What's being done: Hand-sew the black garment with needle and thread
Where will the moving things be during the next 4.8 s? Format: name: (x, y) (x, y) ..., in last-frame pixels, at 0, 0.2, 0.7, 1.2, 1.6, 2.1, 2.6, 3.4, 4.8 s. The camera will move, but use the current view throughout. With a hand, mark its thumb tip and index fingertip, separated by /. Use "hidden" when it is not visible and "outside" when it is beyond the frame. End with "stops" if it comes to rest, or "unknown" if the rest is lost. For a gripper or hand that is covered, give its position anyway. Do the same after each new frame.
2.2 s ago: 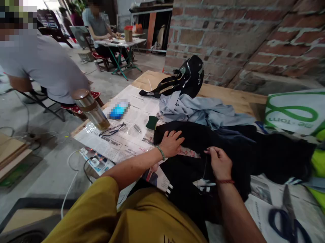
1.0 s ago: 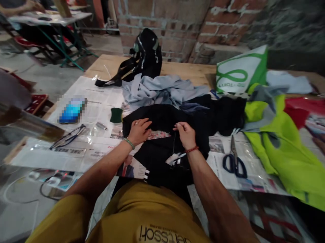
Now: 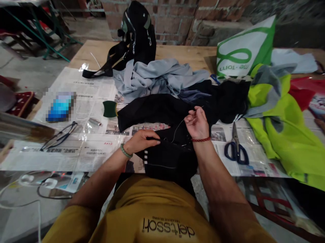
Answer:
black garment with white stripes: (170, 137) (170, 136) (168, 140) (166, 140) (167, 140) (167, 140) (174, 146) (172, 145) (168, 140)
needle with white thread: (192, 113) (207, 108) (159, 129) (156, 133) (157, 133) (159, 133) (165, 135) (164, 136) (161, 132)
left hand: (160, 142)/(161, 142) (156, 135)/(156, 133) (154, 133)/(154, 134) (155, 133)/(156, 133) (156, 135)/(157, 135) (157, 135)/(158, 136) (163, 138)/(164, 139) stops
right hand: (199, 109)/(195, 108) (207, 108)/(200, 104) (164, 129)/(157, 128) (162, 134)/(154, 134) (164, 134)/(155, 135) (164, 131)/(159, 130) (168, 128)/(168, 131) (162, 130)/(166, 135) (161, 131)/(165, 136)

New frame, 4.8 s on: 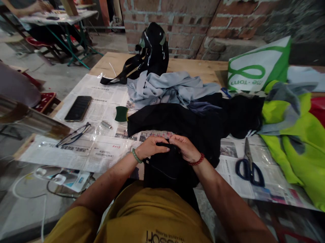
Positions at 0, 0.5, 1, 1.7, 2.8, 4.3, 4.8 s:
black garment with white stripes: (176, 150) (176, 150) (175, 150) (175, 150) (178, 155) (175, 148) (170, 152)
needle with white thread: (169, 140) (170, 141) (176, 137) (173, 139) (170, 142) hidden hidden
left hand: (170, 149)/(170, 148) (170, 146)/(169, 146) (170, 150)/(169, 149) (168, 147)/(168, 146) (168, 144)/(169, 143) (161, 139)/(161, 138) (159, 140)/(160, 136)
right hand: (170, 139)/(172, 145) (172, 141)/(171, 145) (180, 133)/(180, 136) (175, 137)/(175, 142) (170, 139)/(172, 143) outside (158, 139)/(151, 114)

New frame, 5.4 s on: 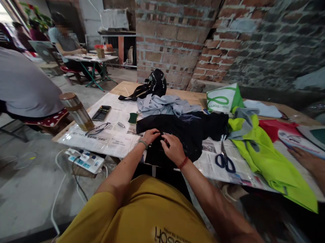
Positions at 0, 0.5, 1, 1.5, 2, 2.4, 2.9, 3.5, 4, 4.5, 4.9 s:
black garment with white stripes: (173, 134) (172, 137) (172, 137) (179, 135) (177, 138) (173, 137) stops
left hand: (160, 134)/(160, 134) (163, 140)/(163, 139) (164, 141)/(165, 140) (163, 138)/(163, 137) (160, 135)/(161, 135) (163, 139)/(164, 138) (164, 142)/(165, 141) (162, 141)/(164, 139) (162, 140)/(166, 138) (163, 142)/(166, 141) (165, 143)/(166, 141)
right hand: (162, 140)/(160, 136) (165, 144)/(166, 142) (166, 145)/(167, 144) (153, 126)/(152, 113) (156, 132)/(157, 131) (164, 144)/(165, 145) (166, 144)/(165, 144) (165, 145)/(168, 141) (169, 147)/(169, 146) (167, 146)/(167, 147) (170, 145)/(168, 147)

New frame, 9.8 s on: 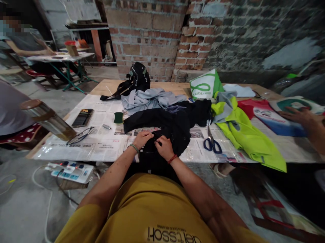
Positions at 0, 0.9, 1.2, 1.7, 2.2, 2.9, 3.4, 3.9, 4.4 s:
right hand: (155, 142)/(156, 144) (156, 141)/(156, 144) (156, 142)/(156, 144) (155, 142)/(154, 139) (156, 141)/(155, 141) (159, 141)/(157, 135) (206, 127)/(202, 126) (223, 130)/(214, 125) (250, 129)/(246, 125)

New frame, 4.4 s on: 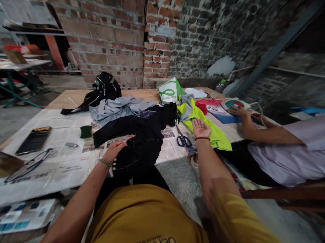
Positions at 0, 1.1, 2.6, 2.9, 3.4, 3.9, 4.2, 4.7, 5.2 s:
right hand: (204, 123)/(201, 120) (144, 129)/(142, 128) (130, 139)/(132, 141) (127, 137)/(130, 139) (125, 140)/(128, 142) (127, 143)/(130, 145) (127, 143)/(131, 146) (136, 142)/(134, 138) (126, 149)/(127, 147)

